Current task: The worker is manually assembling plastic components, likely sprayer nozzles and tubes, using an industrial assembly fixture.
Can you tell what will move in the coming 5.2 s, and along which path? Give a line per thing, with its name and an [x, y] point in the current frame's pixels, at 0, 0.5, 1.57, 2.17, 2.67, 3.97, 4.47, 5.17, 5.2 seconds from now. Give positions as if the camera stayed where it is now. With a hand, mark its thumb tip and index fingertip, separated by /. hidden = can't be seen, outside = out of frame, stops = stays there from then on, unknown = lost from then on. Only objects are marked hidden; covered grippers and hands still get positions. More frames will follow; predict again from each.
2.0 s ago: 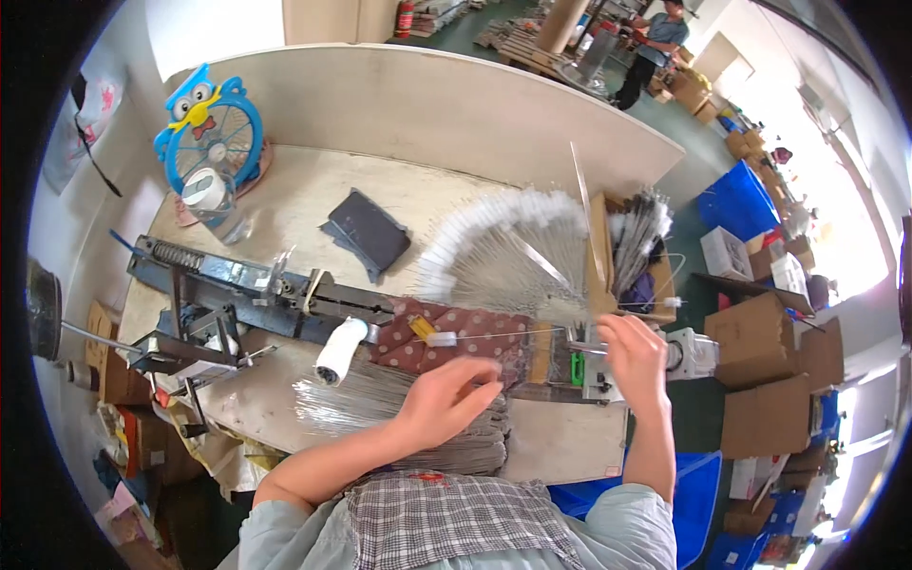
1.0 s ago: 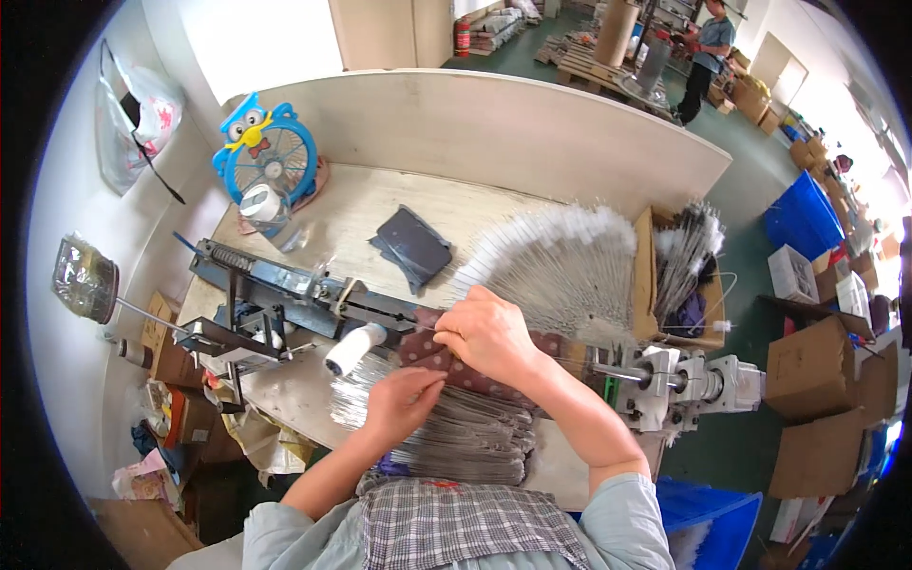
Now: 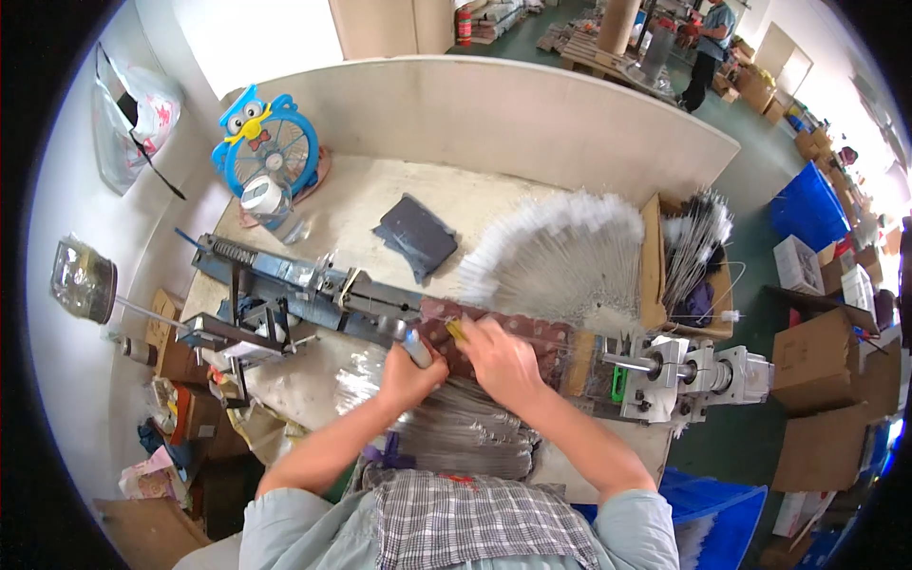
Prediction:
small yellow bristle holder: [456, 331] [462, 354] [502, 337] [457, 324] [446, 313] [452, 314] [455, 323] [445, 341] [445, 341]
wire brush stem: [520, 335] [520, 335] hidden hidden hidden hidden [541, 345] [526, 339] [526, 339]
tuft of white bristles: hidden [293, 347] [459, 317] [444, 321] [441, 318] [454, 320] [453, 325] [461, 324] [461, 324]
left hand: [446, 360]/[437, 361] [298, 347]/[309, 352] [462, 330]/[471, 331] [428, 318]/[462, 329] [441, 326]/[450, 321] [443, 323]/[450, 323] [409, 323]/[447, 319] [221, 378]/[232, 377] [216, 378]/[227, 377]
right hand: [465, 349]/[467, 333] [471, 358]/[471, 346] [519, 341]/[515, 329] [467, 317]/[470, 309] [461, 334]/[457, 314] [461, 334]/[462, 307] [489, 348]/[488, 334] [520, 412]/[521, 409] [521, 410]/[522, 408]

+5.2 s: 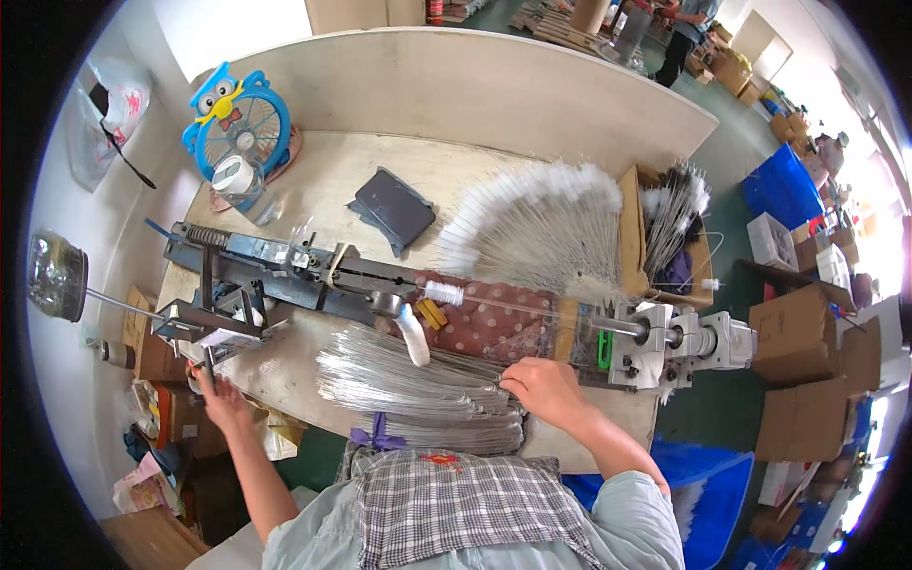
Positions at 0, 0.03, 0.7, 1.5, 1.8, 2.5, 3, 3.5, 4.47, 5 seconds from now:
white-wrapped clamp lever handle: [413, 336] [413, 336] [420, 338] [334, 314] [334, 314] [332, 317] [413, 337] stops
small yellow bristle holder: [432, 313] [432, 313] [432, 313] [432, 313] [432, 313] [432, 313] [432, 313] [449, 308] [483, 297] [444, 274]
wire brush stem: [510, 306] [510, 306] [510, 306] [527, 317] hidden hidden hidden hidden hidden hidden
wire brush stem: hidden hidden [454, 362] [605, 200] [530, 281] [501, 305] [503, 303] [487, 304] hidden hidden
tuft of white bristles: [443, 292] [443, 292] [443, 292] [449, 319] hidden hidden hidden hidden hidden hidden
tuft of white bristles: hidden hidden hidden hidden hidden hidden hidden hidden [457, 298] [428, 285]
left hand: [198, 374]/[208, 372] [193, 375]/[203, 373] [413, 336]/[414, 328] [526, 345]/[526, 338] [515, 286]/[512, 283] [325, 315]/[363, 332] [411, 320]/[409, 333] [396, 336]/[386, 330] [454, 312]/[465, 313] [420, 296]/[431, 299]
right hand: [507, 383]/[507, 380] [508, 381]/[509, 378] [526, 376]/[518, 366] [613, 297]/[607, 288] [588, 290]/[588, 279] [408, 292]/[415, 289] [437, 294]/[435, 284] [431, 332]/[437, 321] [499, 301]/[500, 288] [459, 280]/[464, 272]

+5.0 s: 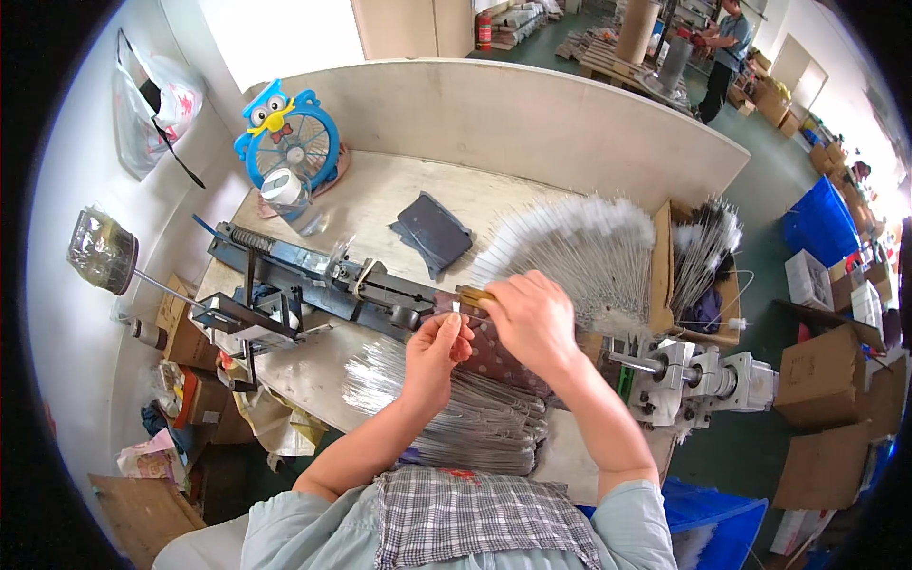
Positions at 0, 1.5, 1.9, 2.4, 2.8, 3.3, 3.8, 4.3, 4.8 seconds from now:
white-wrapped clamp lever handle: [435, 349] [435, 349] [435, 349] [435, 349] [435, 349] [435, 349] [435, 349] [408, 341] [381, 327]
small yellow bristle holder: [475, 298] [457, 304] [460, 308] [466, 309] [467, 317] [460, 325] stops
wire brush stem: hidden hidden hidden hidden hidden hidden hidden [477, 378] [619, 241]
tuft of white bristles: [456, 306] [442, 308] [447, 314] [453, 311] [465, 311] [477, 315] [477, 315] [477, 315] [477, 324]
left hand: [451, 317]/[462, 320] [454, 319]/[457, 311] [443, 316]/[458, 318] [447, 314]/[461, 314] [415, 313]/[461, 313] [249, 359]/[263, 359] [291, 365]/[304, 361] [407, 311]/[423, 336] [552, 364]/[551, 351]
right hand: [489, 305]/[494, 298] [474, 329]/[468, 308] [465, 326]/[469, 297] [485, 329]/[491, 306] [504, 332]/[507, 321] [523, 403]/[528, 402] [549, 408]/[537, 397] [553, 405]/[543, 388] [627, 331]/[628, 320]

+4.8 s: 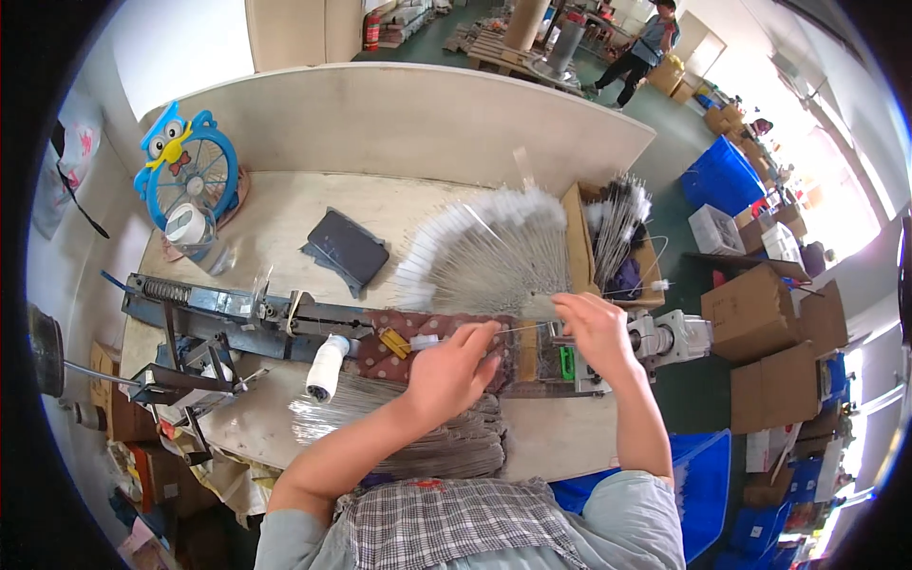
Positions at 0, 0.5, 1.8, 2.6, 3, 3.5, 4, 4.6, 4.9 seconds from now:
white-wrapped clamp lever handle: [328, 368] [328, 368] [365, 368] [376, 374] stops
small yellow bristle holder: [395, 342] [395, 342] [388, 342] [421, 372] [457, 333] [414, 309] [404, 329] [399, 322] [392, 327]
wire brush stem: [537, 231] [447, 311] [465, 333] [465, 333] hidden hidden hidden hidden hidden
tuft of white bristles: hidden hidden hidden [242, 387] [437, 336] [396, 328] [386, 334] stops
left hand: [497, 361]/[493, 349] [473, 329]/[478, 302] [391, 379]/[378, 367] [251, 384]/[259, 387] [432, 345]/[443, 349] [391, 337]/[403, 336] [386, 330]/[413, 338] [390, 336]/[393, 332] [393, 336]/[392, 332]
right hand: [562, 315]/[560, 304] [514, 334]/[514, 332] [397, 349]/[396, 333] [433, 372]/[428, 361] [468, 334]/[466, 319] [427, 309]/[430, 301] [409, 324]/[412, 316] [413, 342]/[407, 325] [419, 343]/[413, 324]

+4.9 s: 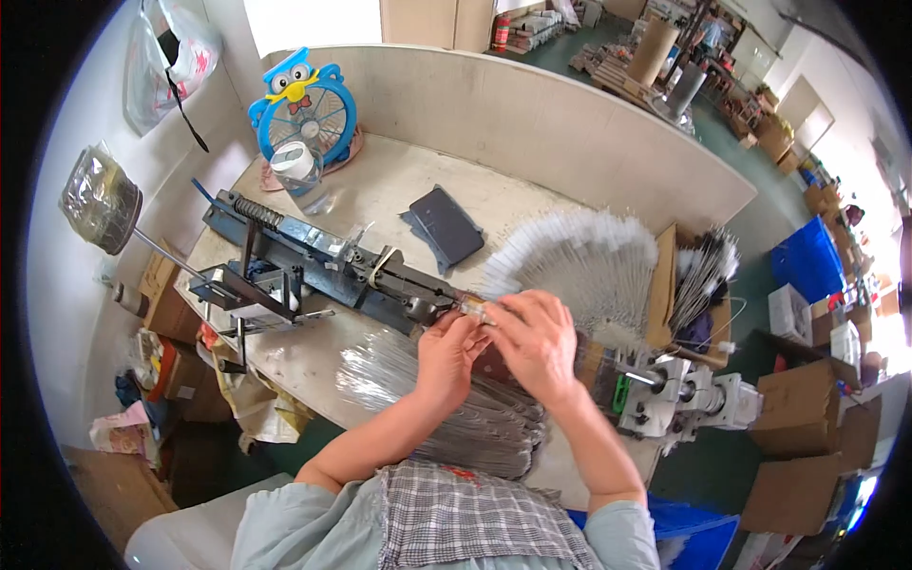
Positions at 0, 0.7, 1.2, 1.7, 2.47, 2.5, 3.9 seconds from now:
tuft of white bristles: [476, 312] [475, 315] [480, 312] [477, 318] [495, 319] stops
black bristle dispenser lever: [241, 348] [241, 348] [241, 348] [241, 348] [235, 333] [228, 334] [243, 348]
left hand: [473, 317]/[473, 313] [477, 316]/[482, 317] [476, 315]/[480, 308] [431, 310]/[472, 313] [231, 337]/[243, 338] [216, 336]/[227, 340] [395, 336]/[435, 366]
right hand: [495, 330]/[496, 310] [498, 333]/[504, 308] [499, 329]/[503, 311] [512, 341]/[514, 330] [506, 405]/[510, 401] [503, 406]/[508, 404] [571, 407]/[566, 393]

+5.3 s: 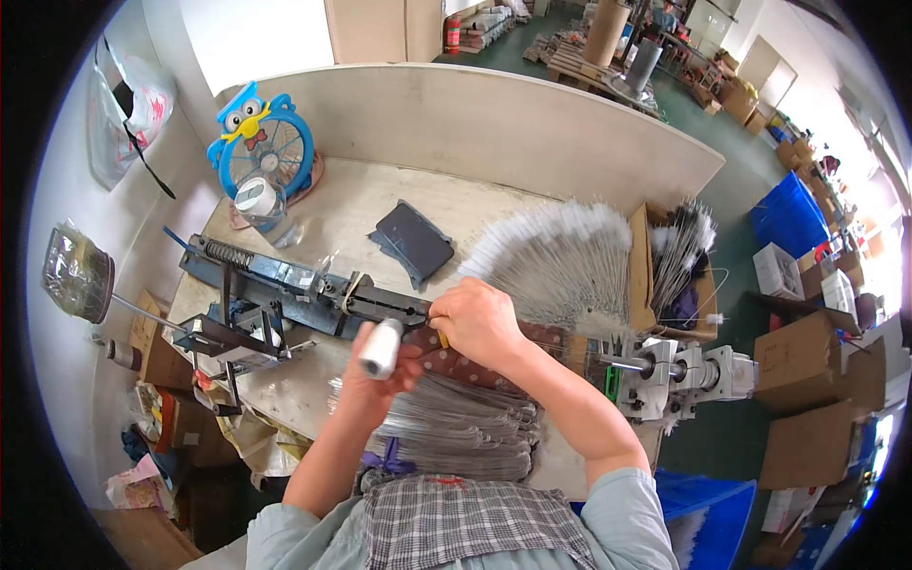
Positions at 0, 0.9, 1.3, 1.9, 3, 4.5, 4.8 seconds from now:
white-wrapped clamp lever handle: [382, 349] [419, 361] [419, 361] [419, 361] hidden hidden hidden
small yellow bristle holder: [443, 338] [445, 348] [446, 352] [505, 334] [458, 324] [453, 318] [457, 315]
tuft of white bristles: hidden hidden [293, 349] [489, 331] [449, 322] [457, 322] [460, 319]
left hand: [375, 334]/[406, 342] [402, 355]/[390, 347] [287, 353]/[297, 357] [482, 342]/[493, 344] [436, 322]/[467, 335] [451, 329]/[455, 323] [447, 327]/[453, 324]
right hand: [434, 323]/[437, 319] [441, 349]/[440, 336] [456, 358]/[455, 347] [518, 337]/[518, 323] [468, 318]/[469, 312] [476, 337]/[475, 318] [464, 334]/[468, 306]

